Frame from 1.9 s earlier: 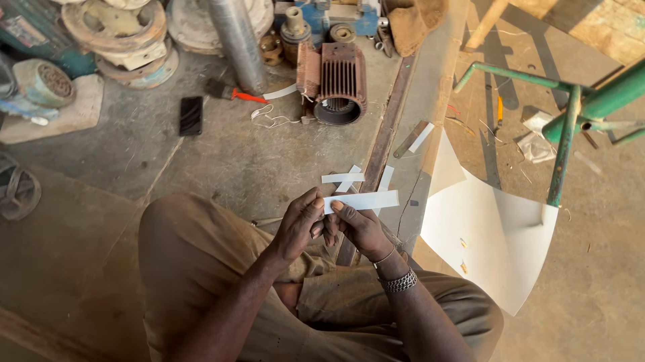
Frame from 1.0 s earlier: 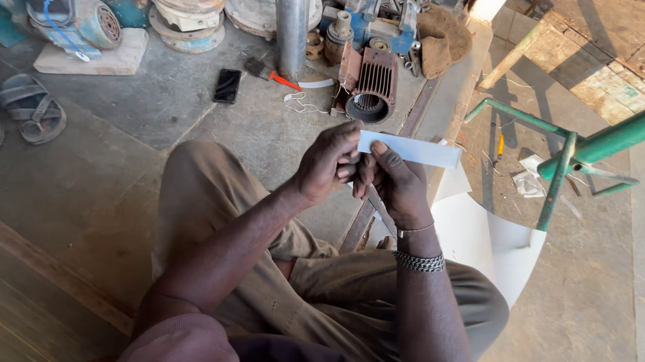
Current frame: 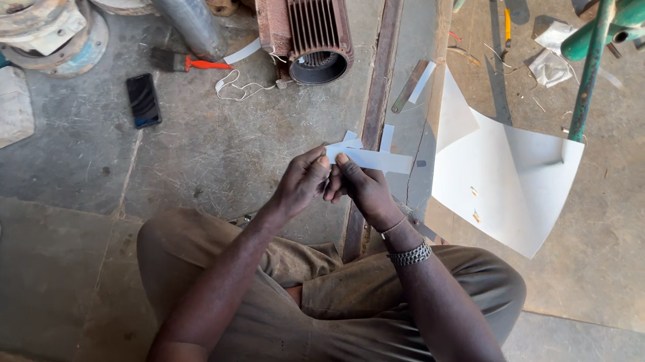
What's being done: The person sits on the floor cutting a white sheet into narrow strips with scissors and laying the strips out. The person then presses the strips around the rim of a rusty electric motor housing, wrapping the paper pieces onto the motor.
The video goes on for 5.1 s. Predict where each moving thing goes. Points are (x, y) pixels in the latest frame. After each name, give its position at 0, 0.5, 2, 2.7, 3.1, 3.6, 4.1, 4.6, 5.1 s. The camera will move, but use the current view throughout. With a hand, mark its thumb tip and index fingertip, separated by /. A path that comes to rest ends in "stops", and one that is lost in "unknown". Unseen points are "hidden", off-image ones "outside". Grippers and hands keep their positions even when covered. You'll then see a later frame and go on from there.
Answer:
long steel ruler: (386, 188) (386, 188) (386, 188) (386, 188) (386, 188) (386, 188) (386, 182) (403, 169) (409, 156)
white paper strip: hidden hidden hidden hidden (318, 164) (203, 163) (200, 136) (288, 132) (298, 155)
white paper strip: (369, 159) (341, 148) (373, 143) (382, 142) (342, 151) (212, 149) (204, 134) (205, 144) (205, 144)
white paper strip: (348, 141) (348, 141) (351, 164) (369, 161) (334, 164) (210, 161) (210, 145) stops
white paper strip: (341, 146) (341, 146) hidden hidden hidden (204, 156) (197, 138) (189, 144) (189, 144)
left hand: (325, 160)/(331, 173) (324, 169)/(318, 166) (365, 153)/(353, 139) (376, 137)/(369, 130) (342, 141)/(341, 128) (211, 138)/(206, 130) (200, 120)/(199, 121) (287, 136)/(288, 126) (341, 179)/(325, 147)
right hand: (344, 158)/(332, 173) (361, 147)/(351, 165) (376, 147)/(388, 122) (372, 136)/(385, 126) (355, 125)/(355, 126) (373, 162)/(379, 156) (370, 174)/(379, 167) (393, 144)/(393, 139) (393, 144)/(391, 133)

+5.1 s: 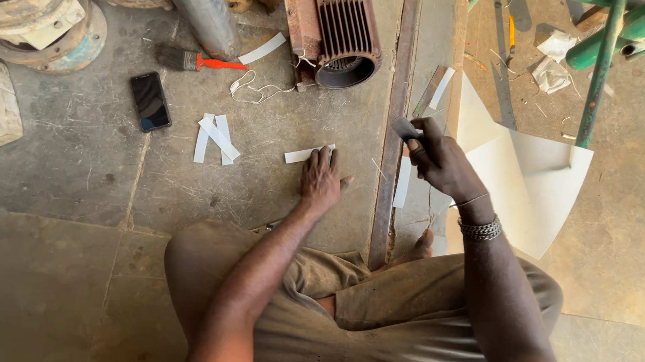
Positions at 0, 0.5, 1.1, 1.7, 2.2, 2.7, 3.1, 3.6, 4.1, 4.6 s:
long steel ruler: (435, 161) (426, 173) (424, 163) (424, 158) (423, 166) (423, 162) (429, 167) (458, 187) (455, 189) (434, 183)
white paper strip: (309, 154) (311, 152) (316, 153) (320, 158) (319, 158) (319, 156) (323, 147) (316, 147) (323, 154) (326, 155)
left hand: (351, 180)/(337, 147) (355, 183)/(334, 151) (359, 192)/(342, 157) (367, 203)/(348, 165) (364, 200)/(347, 164) (363, 203)/(345, 165) (357, 186)/(338, 152) (311, 160)/(311, 139) (359, 188)/(342, 157) (360, 191)/(350, 160)
right hand: (413, 148)/(411, 137) (389, 142)/(388, 143) (346, 154)/(347, 151) (355, 151)/(359, 148) (349, 160)/(354, 154) (347, 160)/(351, 154) (353, 142)/(355, 141) (392, 143)/(400, 144) (386, 142)/(391, 142) (361, 155)/(364, 153)

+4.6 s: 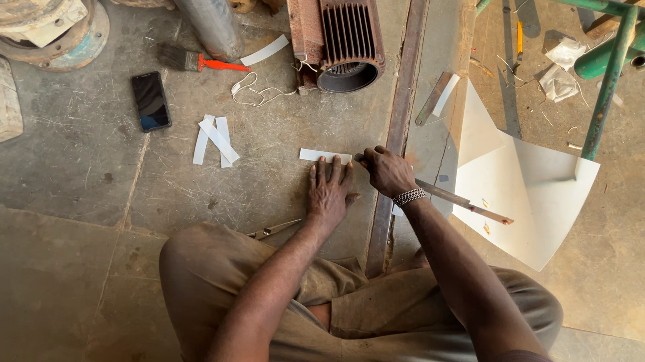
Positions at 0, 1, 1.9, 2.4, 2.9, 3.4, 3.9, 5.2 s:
long steel ruler: (433, 190) (435, 175) (443, 175) (438, 199) (441, 200) (453, 203) (450, 202) (433, 183)
white paper strip: (326, 157) (329, 160) (331, 134) (328, 115) stops
white paper strip: (219, 141) (219, 141) (219, 141) (219, 141) (301, 147) (302, 153) (312, 161) (324, 159)
left hand: (359, 194)/(350, 163) (366, 199)/(358, 171) (367, 170)/(358, 141) (317, 135)/(286, 104) (327, 179)/(310, 149) (348, 168)/(322, 141) (352, 189)/(336, 158) (365, 204)/(353, 171)
right hand: (360, 159)/(364, 157) (362, 170)/(364, 165) (369, 135)/(367, 130) (380, 166)/(383, 157) (378, 153)/(383, 155) (385, 152)/(387, 153) (385, 151)/(386, 153) (360, 170)/(365, 167)

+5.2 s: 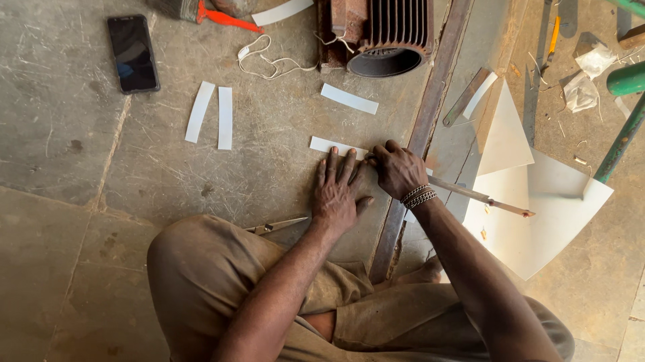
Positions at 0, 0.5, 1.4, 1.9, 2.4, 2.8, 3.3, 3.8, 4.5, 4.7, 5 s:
long steel ruler: (448, 186) (446, 192) (461, 195) (465, 205) (457, 208) (458, 190) (461, 187) (459, 191) (472, 221) (466, 216) (453, 204)
white paper strip: (340, 149) (338, 148) (347, 137) (342, 143) (340, 147) (342, 146) (343, 152) (345, 149) (347, 96) stops
white paper strip: (225, 118) (225, 118) (225, 118) (225, 118) (225, 118) (225, 118) (225, 118) (225, 118) (225, 118) (225, 118) (267, 127)
left hand: (372, 199)/(363, 161) (372, 197)/(363, 159) (358, 172)/(348, 142) (328, 151)/(328, 132) (374, 191)/(359, 152) (369, 194)/(363, 155) (373, 207)/(368, 167) (374, 201)/(369, 160) (384, 136)/(373, 99) (336, 107)/(302, 67) (311, 140)/(273, 108)
right hand: (371, 161)/(376, 157) (368, 156)/(377, 150) (389, 143)/(392, 143) (411, 136)/(417, 141) (400, 143)/(404, 146) (372, 152)/(378, 149) (372, 166)/(376, 159) (375, 158)/(379, 155) (397, 164)/(399, 162) (400, 155)/(405, 154) (398, 142)/(407, 144)

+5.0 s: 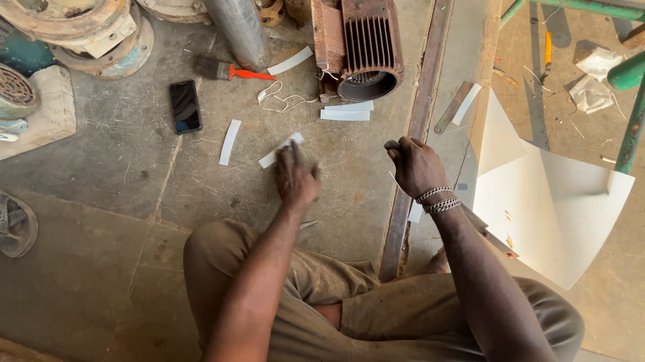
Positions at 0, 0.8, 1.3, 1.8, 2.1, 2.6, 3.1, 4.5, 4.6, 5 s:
long steel ruler: (451, 201) (457, 206) (454, 184) (451, 187) (456, 185) (465, 202) (478, 219) (485, 216) (483, 217) (454, 210)
white paper strip: (281, 150) (338, 168) (342, 168) (343, 169) (345, 170) (344, 155) (353, 160) (335, 156) stops
left hand: (322, 161)/(289, 138) (374, 201)/(360, 169) (376, 211)/(365, 178) (383, 211)/(372, 178) (383, 214)/(372, 183) (383, 188)/(370, 161) (375, 198)/(367, 174) (373, 196)/(353, 162) (373, 197)/(354, 163) (373, 202)/(362, 167)
right hand: (391, 151)/(401, 153) (397, 148)/(406, 152) (372, 174)/(372, 170) (376, 170)/(376, 165) (378, 180)/(377, 173) (384, 176)/(392, 177) (403, 177)/(401, 173) (410, 171)/(410, 170) (407, 171)/(410, 170) (379, 170)/(385, 169)

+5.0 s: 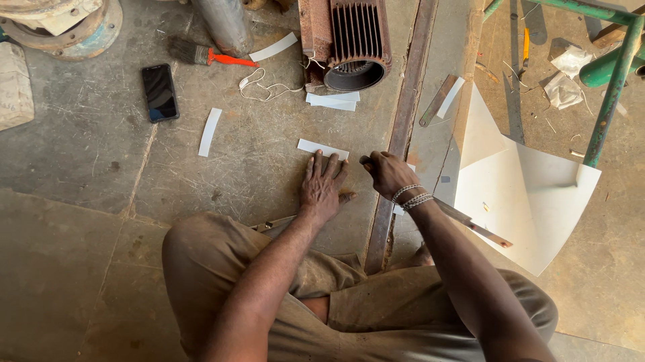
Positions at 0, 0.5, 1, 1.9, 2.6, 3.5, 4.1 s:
long steel ruler: (437, 202) (440, 182) (430, 181) (432, 172) (432, 164) (451, 230) (472, 222)
white paper strip: (324, 150) (327, 154) (325, 150) (326, 150) (327, 151) (320, 111) (320, 111)
white paper strip: (210, 132) (210, 132) (210, 132) (210, 132) (210, 132) (210, 132) (275, 149)
left hand: (358, 194)/(346, 159) (367, 212)/(353, 167) (373, 200)/(353, 154) (369, 204)/(351, 158) (372, 209)/(352, 162) (270, 123)/(223, 115) (306, 159)/(277, 128)
right hand: (365, 163)/(370, 161) (359, 168)/(362, 160) (361, 145)/(364, 141) (356, 149)/(362, 143) (358, 157)/(359, 155) (380, 185)/(386, 185) (390, 177)/(399, 175)

